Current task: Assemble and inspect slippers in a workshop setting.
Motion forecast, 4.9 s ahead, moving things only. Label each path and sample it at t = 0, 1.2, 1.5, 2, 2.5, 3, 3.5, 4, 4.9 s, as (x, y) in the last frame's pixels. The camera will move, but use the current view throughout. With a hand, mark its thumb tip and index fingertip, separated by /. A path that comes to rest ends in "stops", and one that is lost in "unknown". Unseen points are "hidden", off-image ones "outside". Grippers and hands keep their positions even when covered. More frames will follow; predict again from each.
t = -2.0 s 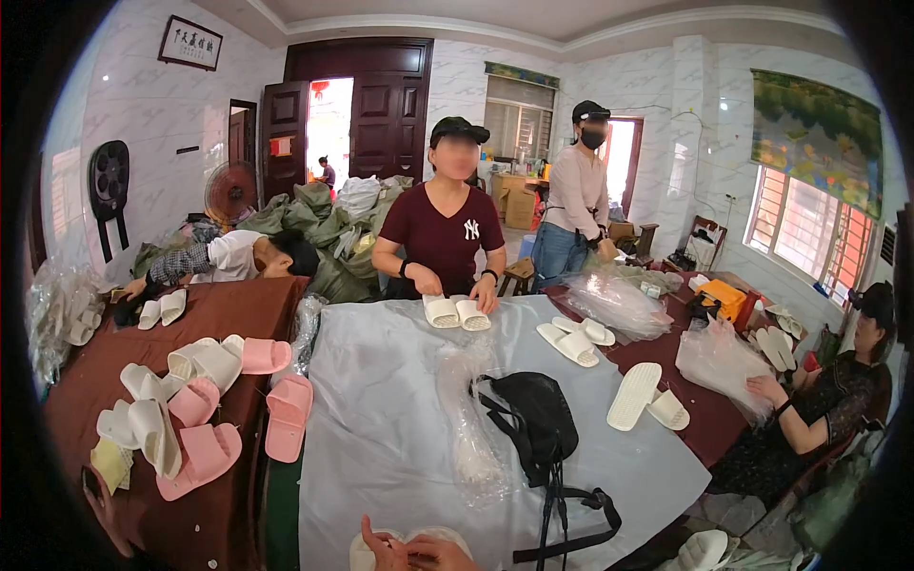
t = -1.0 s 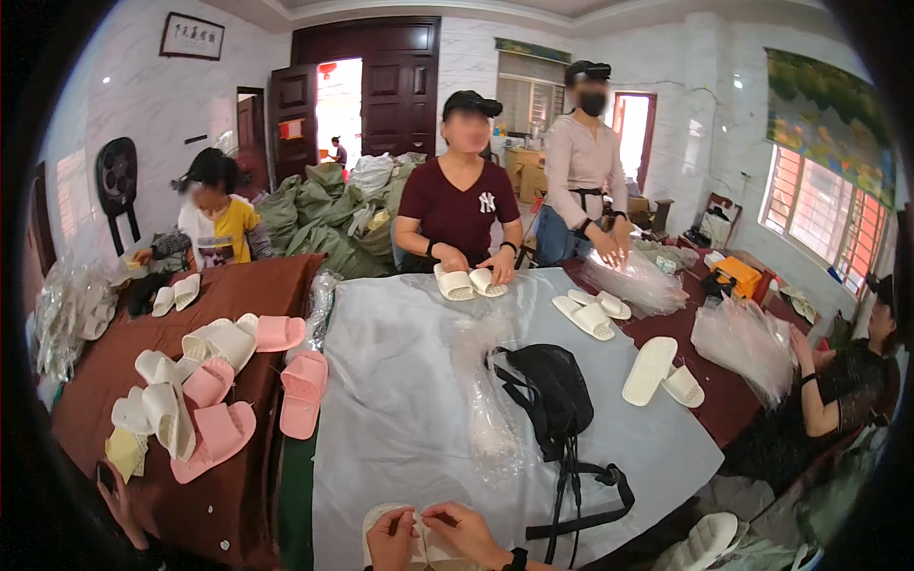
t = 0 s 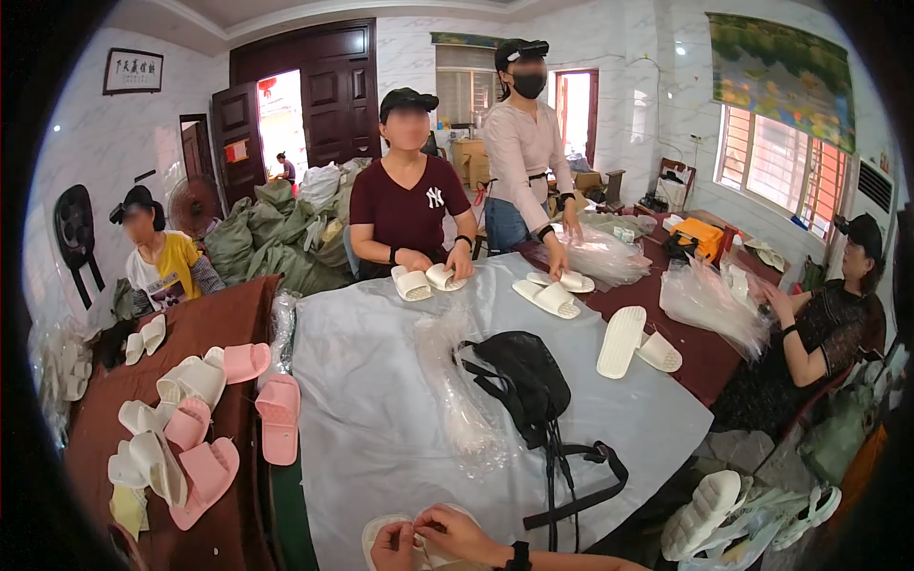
left hand: (405, 527)/(410, 525) (407, 529)/(408, 525) (407, 530)/(407, 525) (414, 529)/(415, 526) (418, 527)/(417, 524) stops

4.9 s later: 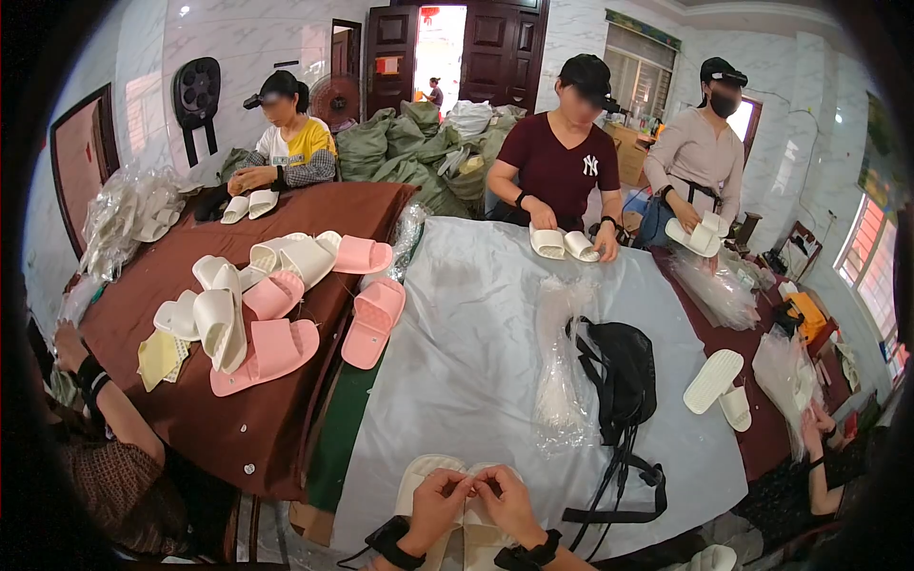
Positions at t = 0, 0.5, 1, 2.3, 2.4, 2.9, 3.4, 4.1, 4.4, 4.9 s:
right hand: (478, 484)/(480, 479) (476, 484)/(480, 478) (475, 482)/(478, 479) (475, 482)/(478, 477) (476, 482)/(479, 477) (476, 481)/(479, 476) (492, 503)/(495, 497) (803, 369)/(809, 344) unknown

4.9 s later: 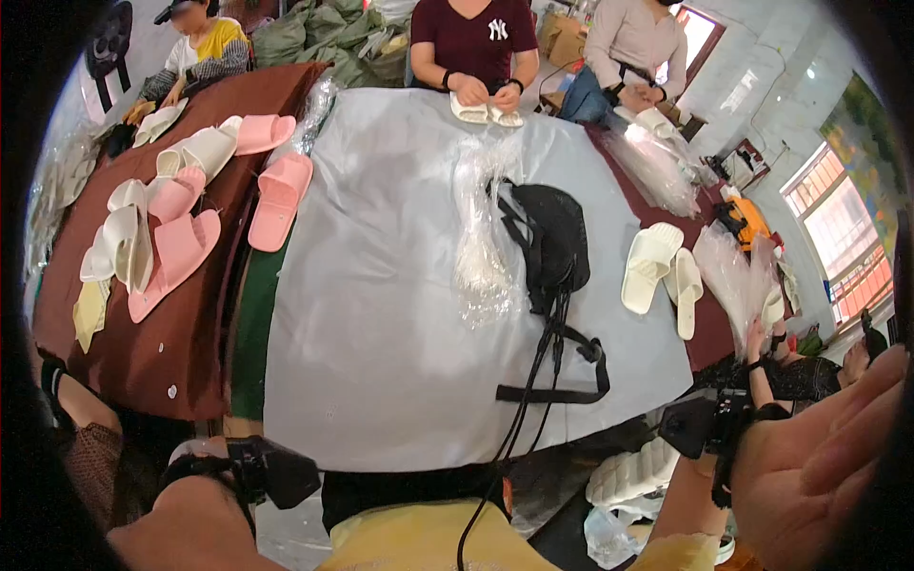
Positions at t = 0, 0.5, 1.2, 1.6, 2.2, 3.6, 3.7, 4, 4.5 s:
white slide slipper: (127, 247) (127, 247) (127, 247) (127, 247) (141, 236) (444, 404) (445, 405) (452, 406) (427, 429)
white slide slipper: (99, 257) (99, 257) (99, 257) (99, 257) (99, 257) (456, 424) (456, 426) (461, 428) (440, 447)
right hand: (838, 440)/(831, 379) (838, 443)/(805, 402) unknown

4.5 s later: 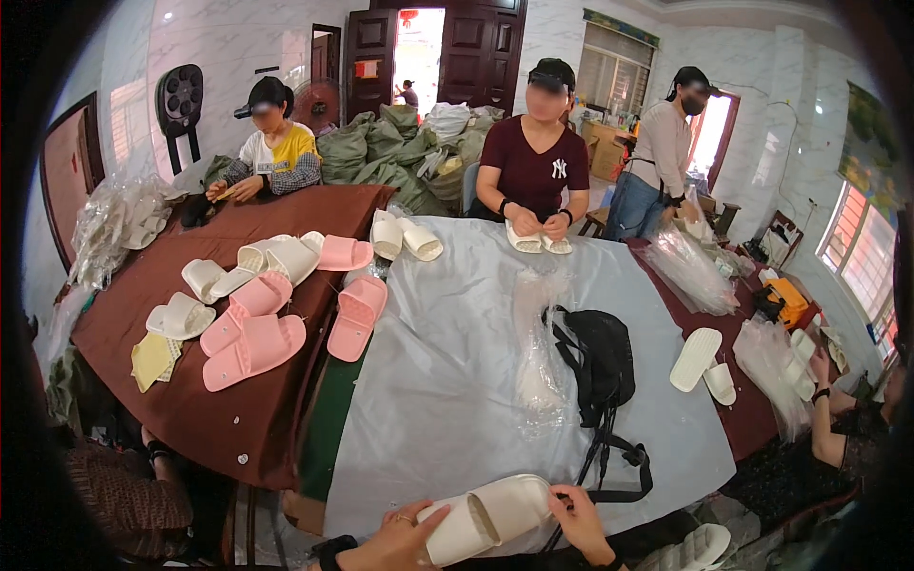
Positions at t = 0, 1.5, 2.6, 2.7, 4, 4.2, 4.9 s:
white slide slipper: (486, 520) (431, 451) (420, 455) stops
white slide slipper: (494, 537) (482, 455) (482, 464) stops
thin plastic tag tie: hidden hidden hidden hidden (488, 517) (475, 515) (464, 526)
left hand: (437, 568)/(446, 509) (391, 462)/(375, 432) (465, 532)/(464, 495) (470, 534)/(471, 497) (482, 515)/(492, 515) (465, 512)/(477, 514) (454, 522)/(465, 526)
right hand: (559, 495)/(556, 490) (456, 385)/(458, 374) (565, 445)/(573, 444) (566, 439)/(575, 439) outside outside (578, 529)/(554, 541)

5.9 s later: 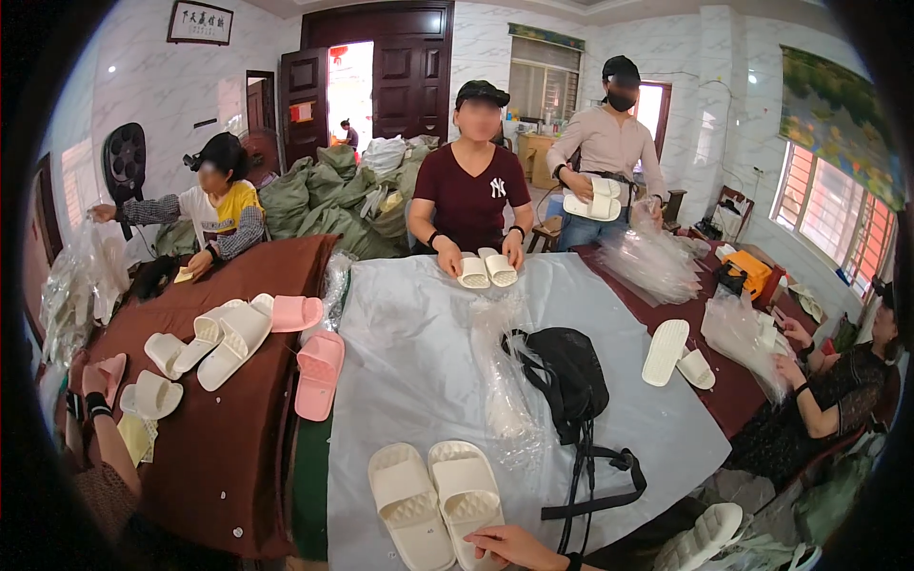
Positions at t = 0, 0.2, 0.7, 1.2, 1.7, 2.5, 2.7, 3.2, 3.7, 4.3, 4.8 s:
white slide slipper: (408, 502) (408, 502) (408, 502) (408, 502) (408, 502) (408, 502) (408, 502) (408, 502) (408, 502) (395, 515) (391, 521)
white slide slipper: (467, 500) (467, 500) (467, 500) (467, 500) (467, 500) (466, 509) (464, 510) (448, 531) stops
thin plastic tag tie: (463, 542) (458, 544) (462, 563) (458, 551) (467, 507) (459, 481) (458, 482) (449, 438) (441, 439) (414, 491) (408, 505)
left hand: outside outside/(435, 562) (456, 562)/(454, 557) (450, 561)/(453, 552) (466, 512)/(476, 517) (466, 491)/(469, 493) (470, 490)/(471, 492) (454, 536)/(441, 515) (423, 548)/(433, 532) (410, 516)/(418, 513) (407, 512)/(419, 524)
right hand: (478, 540)/(469, 542) (480, 537)/(477, 544) (465, 569)/outside (486, 532)/(483, 526) (451, 464)/(457, 461) (450, 471)/(466, 470) (449, 472)/(461, 475) (452, 421)/(447, 426) (445, 430)/(437, 429) (408, 466)/(409, 467) (405, 495)/(406, 499)

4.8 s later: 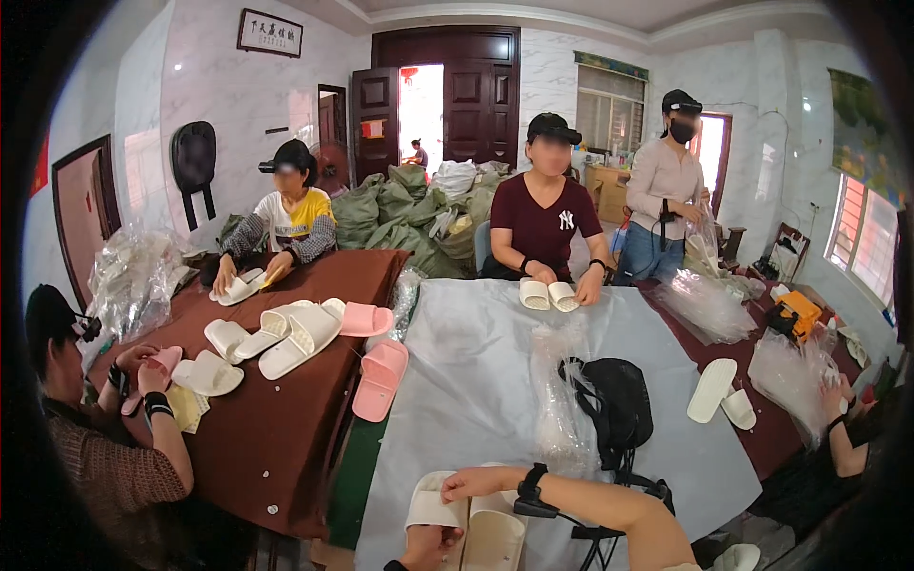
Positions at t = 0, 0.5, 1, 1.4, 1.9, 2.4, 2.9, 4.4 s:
thin plastic tag tie: (446, 508) (459, 478) (478, 488) (481, 520) (473, 514) (476, 518) (479, 519) (470, 522)
left hand: (444, 515)/(452, 527) (449, 522)/(460, 526) (477, 493)/(478, 485) (472, 516)/(475, 513) (467, 511)/(470, 509) (468, 517)/(469, 512) (475, 520)/(473, 520) (461, 521)/(459, 520)
right hand: (445, 498)/(444, 503) (464, 475)/(462, 477) (486, 494)/(476, 493) (494, 527)/(490, 522) (483, 519)/(480, 512) stops

